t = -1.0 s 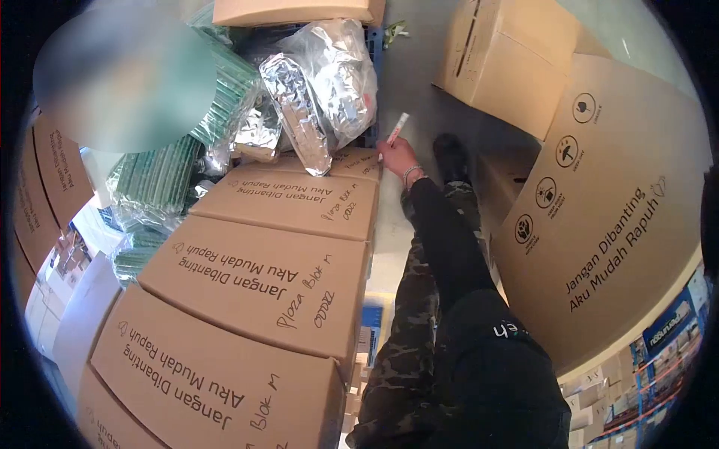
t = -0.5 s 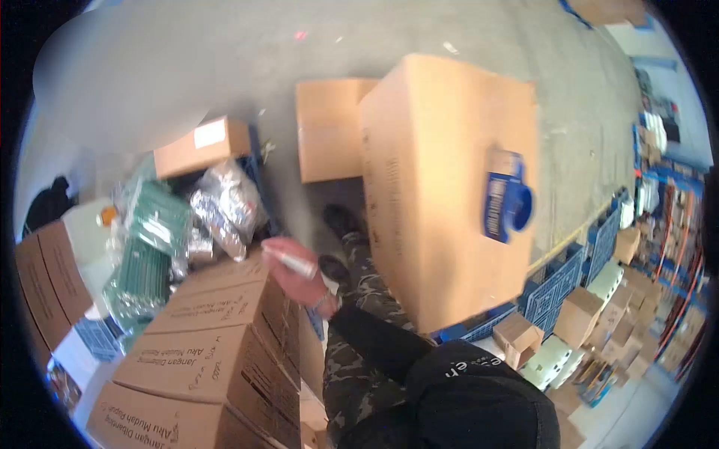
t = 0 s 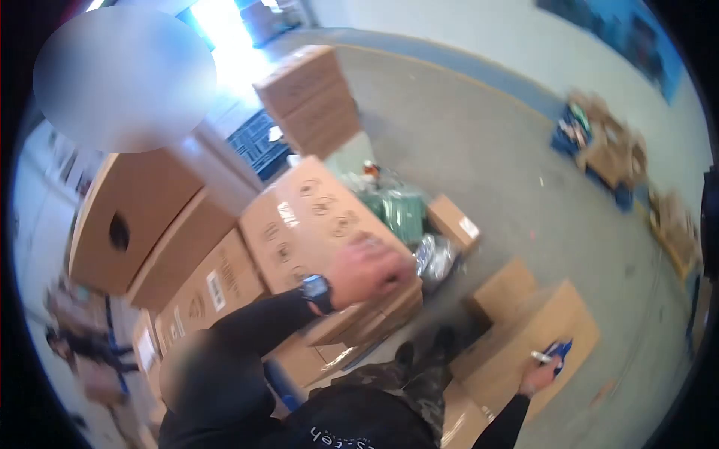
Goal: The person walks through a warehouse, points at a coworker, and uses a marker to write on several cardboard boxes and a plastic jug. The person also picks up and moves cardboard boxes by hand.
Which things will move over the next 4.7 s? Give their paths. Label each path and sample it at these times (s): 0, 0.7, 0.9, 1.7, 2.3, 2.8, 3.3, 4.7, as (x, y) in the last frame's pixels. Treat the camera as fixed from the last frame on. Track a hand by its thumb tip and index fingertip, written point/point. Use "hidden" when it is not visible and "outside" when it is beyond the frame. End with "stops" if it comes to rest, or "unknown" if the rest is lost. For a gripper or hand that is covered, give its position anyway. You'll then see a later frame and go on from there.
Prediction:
white permanent marker: (540, 357) (298, 231) (374, 292) (540, 417) hidden hidden hidden hidden
large cardboard box with leaf logo: (528, 359) (528, 359) (528, 359) (535, 359) (690, 295) (663, 366) outside outside
blue tape dispenser: (556, 356) (290, 231) (288, 244) stops
black marker cap: hidden hidden hidden (468, 384) outside hidden hidden hidden
left hand: (400, 278)/(393, 274) (295, 384)/(289, 378) (322, 413)/(311, 412) (477, 377)/(476, 373) outside/(581, 434) unknown
right hand: (544, 354)/(557, 353) (299, 253)/(305, 245) (363, 292)/(371, 274) (544, 408)/(540, 412) (644, 411)/(639, 403) (587, 434)/(573, 426) outside unknown

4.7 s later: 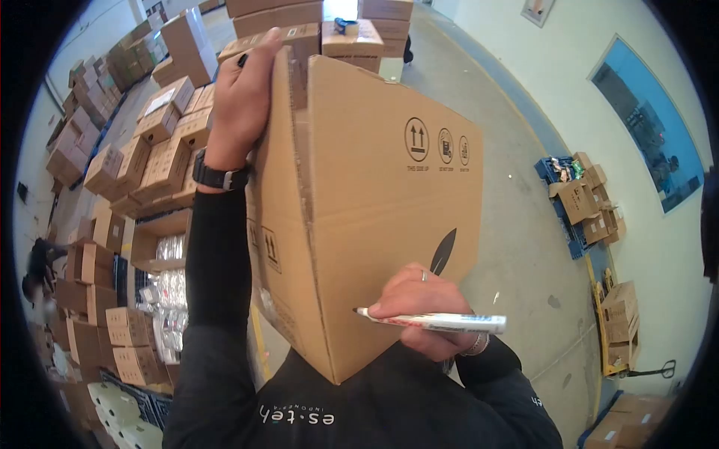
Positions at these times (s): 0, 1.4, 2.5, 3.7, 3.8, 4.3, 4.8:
white permanent marker: (433, 321) (424, 311) (424, 258) (431, 235) (442, 232) (435, 226) (429, 290)
large cardboard box with leaf logo: (359, 202) (355, 217) (355, 206) (360, 203) (358, 205) (363, 209) (361, 212)
black marker cap: (242, 61) (272, 73) (257, 76) (250, 80) stops
left hand: (270, 42)/(289, 36) (301, 48)/(321, 74) (277, 81)/(283, 56) (274, 75)/(284, 55) (269, 73)/(280, 55) (274, 75)/(282, 58) (266, 76)/(277, 60)
right hand: (403, 328)/(386, 310) (389, 318)/(381, 312) (390, 270)/(383, 266) (402, 242)/(397, 243) (411, 237)/(406, 237) (410, 229)/(404, 229) (394, 299)/(393, 294)

